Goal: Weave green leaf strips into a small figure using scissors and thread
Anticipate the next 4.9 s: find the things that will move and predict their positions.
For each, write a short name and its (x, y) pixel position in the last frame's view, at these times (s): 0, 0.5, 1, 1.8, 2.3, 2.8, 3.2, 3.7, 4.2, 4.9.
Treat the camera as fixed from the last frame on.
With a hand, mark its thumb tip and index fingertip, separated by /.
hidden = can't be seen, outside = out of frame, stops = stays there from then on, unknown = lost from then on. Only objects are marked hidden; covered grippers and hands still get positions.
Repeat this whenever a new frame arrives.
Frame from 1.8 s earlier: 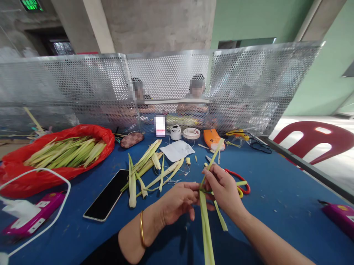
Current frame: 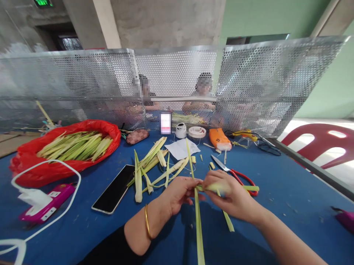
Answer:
woven green leaf strips: (197, 188) (194, 180) (196, 184) (198, 188) (192, 186) (193, 186) (195, 185) (196, 182) (195, 180) (192, 175)
left hand: (204, 181)/(204, 185) (194, 175)/(198, 175) (203, 178)/(203, 180) (207, 190)/(203, 192) (201, 182)/(202, 183) (200, 179)/(200, 181) unknown
right hand: (206, 190)/(205, 195) (205, 195)/(201, 202) (197, 195)/(191, 196) (198, 198)/(193, 200) (196, 201)/(189, 204) (196, 195)/(191, 199) (196, 193)/(194, 197) (204, 179)/(205, 184) (208, 179)/(206, 181) (203, 176)/(211, 170)

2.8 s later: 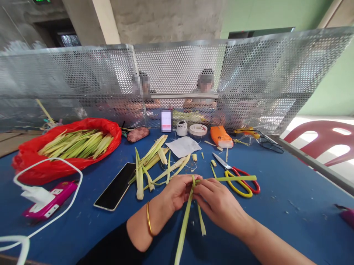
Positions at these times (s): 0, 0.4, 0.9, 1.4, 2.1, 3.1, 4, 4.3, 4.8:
woven green leaf strips: (194, 184) (196, 183) (198, 180) (197, 178) (193, 172) (207, 187) (203, 186) (200, 185) (199, 179)
right hand: (197, 193)/(193, 197) (197, 191)/(195, 195) (205, 176)/(206, 182) (210, 177)/(208, 179) (204, 174)/(213, 168) (206, 176)/(209, 182) (233, 162)/(221, 161) (214, 172)/(208, 168) (216, 173)/(213, 180)

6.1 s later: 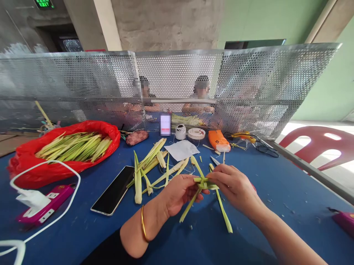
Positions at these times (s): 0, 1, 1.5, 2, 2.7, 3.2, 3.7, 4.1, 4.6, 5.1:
woven green leaf strips: (203, 183) (193, 177) (196, 181) (195, 179) (197, 181) (198, 189) (201, 189) (203, 185) (194, 169) (194, 169)
left hand: (201, 180)/(207, 184) (190, 167)/(199, 175) (198, 170)/(197, 184) (196, 168)/(201, 178) (200, 170)/(196, 187) (204, 173)/(204, 189) (202, 179)/(211, 194) (200, 178)/(203, 192) (198, 171)/(202, 174) (199, 172)/(202, 174)
right hand: (213, 178)/(207, 183) (207, 176)/(204, 179) (207, 175)/(202, 178) (207, 177)/(206, 180) (202, 181)/(200, 181) (203, 181)/(200, 179) (208, 173)/(209, 176) (216, 166)/(217, 172) (199, 181)/(197, 182) (189, 202)/(193, 217)

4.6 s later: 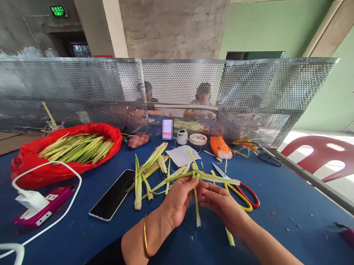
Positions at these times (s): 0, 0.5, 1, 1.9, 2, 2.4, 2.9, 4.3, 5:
woven green leaf strips: (196, 175) (196, 175) (207, 209) (215, 222) (213, 219) (215, 219) (201, 189) (197, 181) (210, 198)
left hand: (201, 178)/(204, 181) (202, 179)/(204, 181) (213, 191)/(213, 213) (228, 227)/(215, 239) (225, 220)/(220, 231) (229, 223)/(228, 236) (204, 179)/(212, 189) (205, 182)/(202, 184) (220, 203)/(212, 217)
right hand: (201, 188)/(198, 188) (190, 209)/(194, 225) (213, 184)/(210, 184) (208, 181)/(215, 191) (207, 183)/(210, 193) (203, 187)/(206, 195) (208, 192)/(207, 199) (209, 187)/(212, 197) (206, 192)/(209, 195)

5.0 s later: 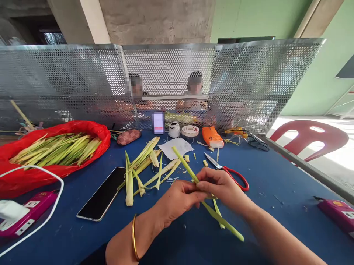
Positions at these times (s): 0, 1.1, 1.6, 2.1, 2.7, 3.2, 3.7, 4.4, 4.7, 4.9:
woven green leaf strips: (200, 188) (189, 186) (192, 181) (192, 172) (187, 172) (192, 172) (191, 175) (189, 174) (188, 173) (192, 176)
left hand: (210, 193)/(203, 207) (195, 174)/(198, 191) (198, 176)/(204, 187) (198, 176)/(199, 169) (194, 173)/(194, 168) (199, 179)/(198, 168) (195, 173)/(194, 172) (191, 166)/(197, 171) (188, 165)/(194, 171) (193, 169)/(200, 177)
right hand: (196, 183)/(199, 186) (199, 185)/(201, 190) (202, 176)/(198, 175) (188, 187)/(187, 196) (185, 196)/(189, 212) (204, 175)/(200, 171) (200, 180)/(197, 188) (198, 183)/(193, 184) (198, 180)/(194, 186) (204, 167)/(199, 170)

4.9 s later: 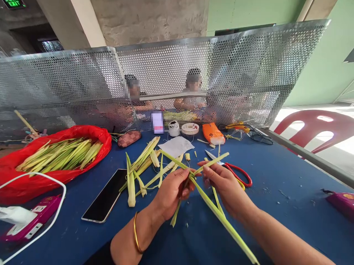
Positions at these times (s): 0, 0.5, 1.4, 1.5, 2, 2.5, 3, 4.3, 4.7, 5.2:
woven green leaf strips: (191, 174) (197, 186) (204, 192) (204, 192) (197, 180) (201, 179) (202, 182) (194, 180) (197, 187) (193, 172)
left hand: (191, 168)/(199, 175) (202, 175)/(208, 189) (211, 195)/(202, 214) (212, 195)/(203, 213) (198, 179)/(206, 179) (204, 185)/(203, 180) (208, 198)/(208, 181) (195, 172)/(193, 180) (203, 186)/(202, 193) (192, 170)/(200, 172)
right hand: (203, 166)/(198, 169) (203, 165)/(211, 186) (197, 175)/(205, 185) (198, 175)/(205, 184) (199, 170)/(198, 178) (201, 167)/(206, 179) (202, 168)/(206, 178) (198, 168)/(201, 179) (197, 172)/(202, 181) (199, 168)/(200, 172)

